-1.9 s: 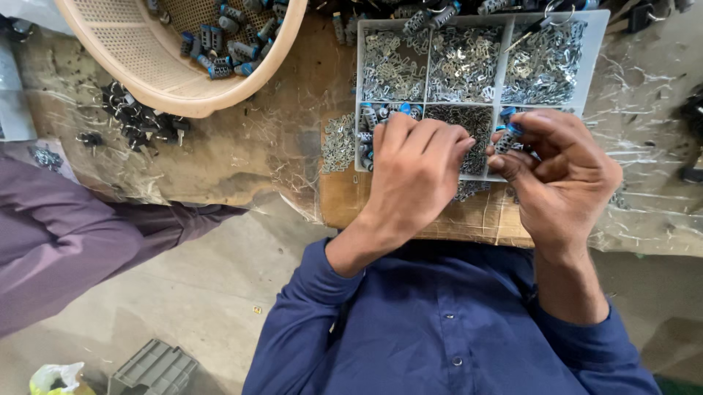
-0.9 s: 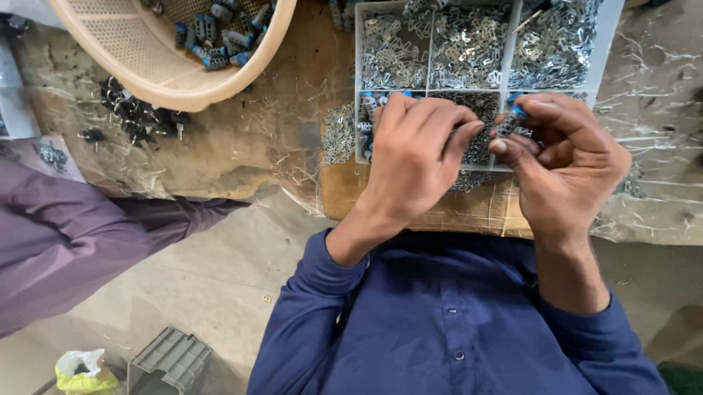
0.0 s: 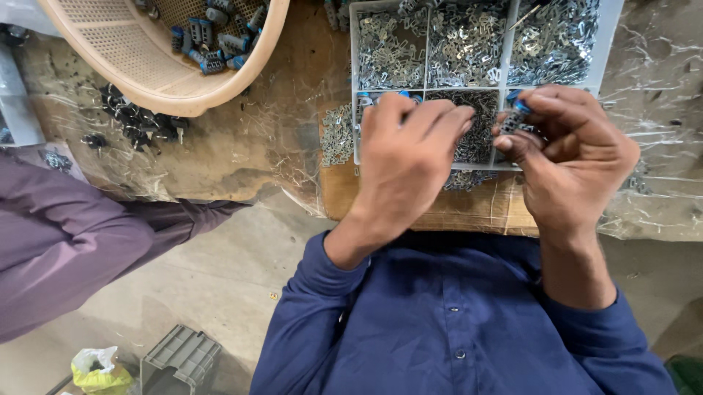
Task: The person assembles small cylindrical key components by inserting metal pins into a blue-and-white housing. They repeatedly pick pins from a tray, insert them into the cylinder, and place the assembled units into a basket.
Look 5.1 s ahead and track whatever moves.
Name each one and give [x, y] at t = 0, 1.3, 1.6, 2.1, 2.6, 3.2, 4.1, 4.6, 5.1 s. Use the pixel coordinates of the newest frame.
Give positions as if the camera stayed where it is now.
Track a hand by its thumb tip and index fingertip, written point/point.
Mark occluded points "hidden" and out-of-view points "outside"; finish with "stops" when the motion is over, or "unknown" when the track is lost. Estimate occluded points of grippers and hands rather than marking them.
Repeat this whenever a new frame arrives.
grey lock cylinder with blue cap: [514, 116] [501, 117] [502, 120] [508, 113] [509, 118] [499, 124] [506, 120] [498, 131] [489, 134]
left hand: [469, 125]/[468, 112] [453, 132]/[449, 116] [470, 126]/[475, 110] [470, 119]/[455, 114] [472, 123]/[471, 114] [483, 132]/[478, 123] [479, 129]/[479, 118] [476, 140]/[472, 131] [474, 142]/[461, 130]
right hand: [502, 123]/[528, 100] [495, 127]/[511, 99] [490, 128]/[515, 109] [493, 126]/[522, 104] [498, 129]/[527, 107] [487, 134]/[510, 120] [497, 131]/[526, 113] [486, 138]/[513, 125] [489, 142]/[504, 127]

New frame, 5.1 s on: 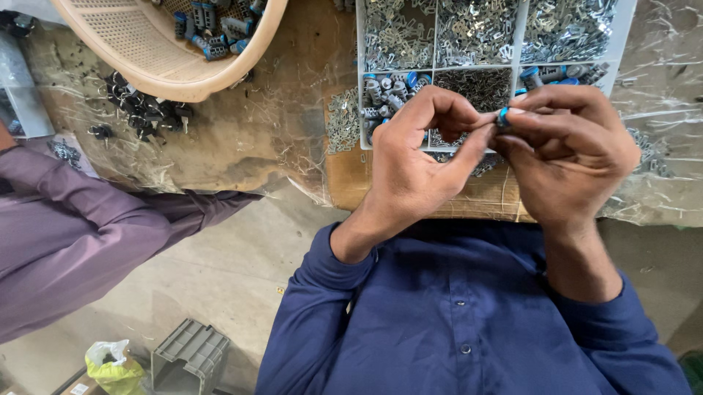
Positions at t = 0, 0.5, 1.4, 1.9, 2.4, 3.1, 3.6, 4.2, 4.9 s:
grey lock cylinder with blue cap: [501, 120] [500, 136] [636, 276] [650, 243] [637, 195] [571, 279] [526, 260] [498, 264] [535, 269]
left hand: [486, 128]/[471, 116] [488, 147]/[469, 134] outside [483, 270]/[499, 268] [533, 227]/[555, 211] [527, 227]/[538, 194] [470, 257]/[490, 244] [478, 265]/[504, 255] [490, 241]/[506, 223]
right hand: [501, 129]/[517, 113] [489, 146]/[515, 133] [617, 290]/[651, 278] [634, 258]/[674, 240] [612, 207]/[654, 200] [555, 283]/[587, 267] [518, 275]/[539, 250] [496, 278]/[505, 251] [524, 279]/[541, 255]

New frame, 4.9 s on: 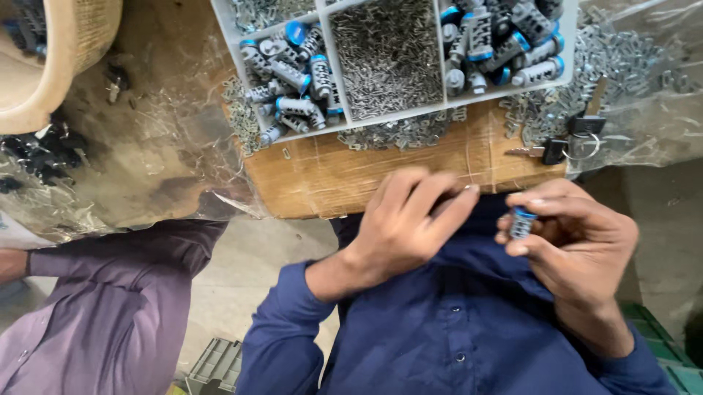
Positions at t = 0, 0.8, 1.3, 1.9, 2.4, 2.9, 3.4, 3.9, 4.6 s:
grey lock cylinder with blue cap: [522, 223] [403, 223] [385, 236] [377, 266] [429, 222] [419, 227] [445, 230] [430, 221] [436, 233]
left hand: [458, 203]/[471, 179] [369, 231]/[365, 222] [352, 243]/[343, 237] [351, 246]/[350, 228] [338, 223]/[331, 215] [391, 250]/[396, 237] [373, 210]/[368, 192] [401, 231]/[393, 224] [303, 192]/[262, 159]
right hand: [511, 237]/[527, 206] [405, 241]/[407, 211] [385, 253]/[385, 220] [397, 274]/[386, 248] [429, 239]/[434, 207] [425, 245]/[423, 215] [443, 243]/[446, 213] [431, 238]/[435, 204] [431, 244]/[434, 217]

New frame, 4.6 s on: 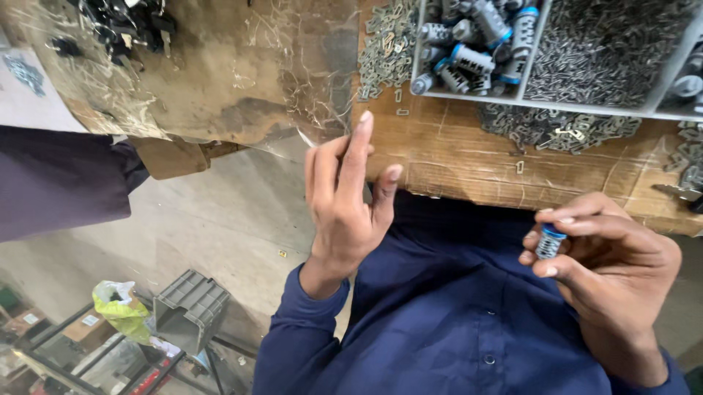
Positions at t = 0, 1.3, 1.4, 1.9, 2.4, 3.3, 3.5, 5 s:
grey lock cylinder with blue cap: [548, 242] [567, 244] [565, 283] [646, 258] [571, 286] [484, 237] [500, 228] hidden
pair of black-headed keys on a ring: [690, 195] [690, 195] [690, 195] [690, 195] [690, 195] [416, 203] [400, 207] hidden
left hand: [420, 157]/[384, 104] [539, 263]/[586, 260] [546, 279]/[573, 263] [580, 218]/[610, 198] [556, 277]/[591, 259] [462, 228]/[448, 220] [470, 240]/[461, 221] [596, 5]/outside
right hand: [536, 252]/[553, 225] [558, 268]/[578, 231] [561, 290]/[573, 255] [631, 276]/[663, 243] [577, 288]/[584, 257] [502, 246]/[497, 223] [514, 239]/[512, 217] outside

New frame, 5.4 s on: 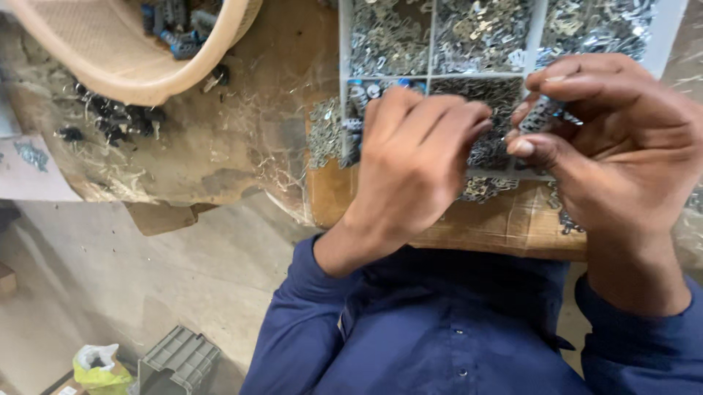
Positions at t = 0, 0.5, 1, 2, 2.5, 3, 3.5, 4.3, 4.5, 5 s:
grey lock cylinder with blue cap: [538, 114] [541, 114] [540, 122] [543, 110] [532, 127] [531, 123] [549, 106] [545, 112] [543, 108] [537, 131]
left hand: [486, 124]/[482, 107] [488, 132]/[481, 114] [496, 136]/[494, 123] [501, 124]/[491, 115] [503, 137]/[502, 121] [496, 143]/[479, 144] [491, 130]/[492, 110] [504, 130]/[496, 111] [484, 123]/[485, 109] [516, 132]/[504, 125]
right hand: [516, 126]/[544, 85] [523, 134]/[564, 96] [524, 139]/[565, 108] [529, 135]/[572, 103] [521, 146]/[551, 123] [522, 137]/[552, 117] [529, 135]/[573, 98] [534, 134]/[573, 108] [533, 135]/[570, 101] [518, 144]/[557, 117]

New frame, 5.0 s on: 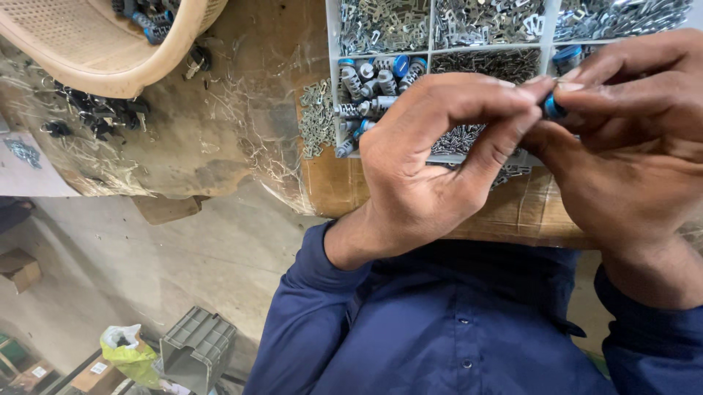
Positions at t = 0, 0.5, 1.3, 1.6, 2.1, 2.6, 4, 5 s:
grey lock cylinder with blue cap: [551, 108] [554, 82] [545, 108] [536, 113] [563, 87] [552, 111] [632, 292] [667, 277]
left hand: [529, 112]/[514, 104] [512, 101]/[504, 95] [505, 122]/[486, 118] [505, 127]/[486, 117] [505, 110]/[507, 94] [504, 128]/[486, 127] [666, 157]/outside [436, 256]/[442, 251]
right hand: [529, 122]/[576, 90] [550, 115]/[600, 78] [537, 119]/[580, 92] [535, 125]/[561, 108] [550, 120]/[611, 77] [534, 122]/[592, 99] [617, 308]/[654, 293] [637, 293]/outside

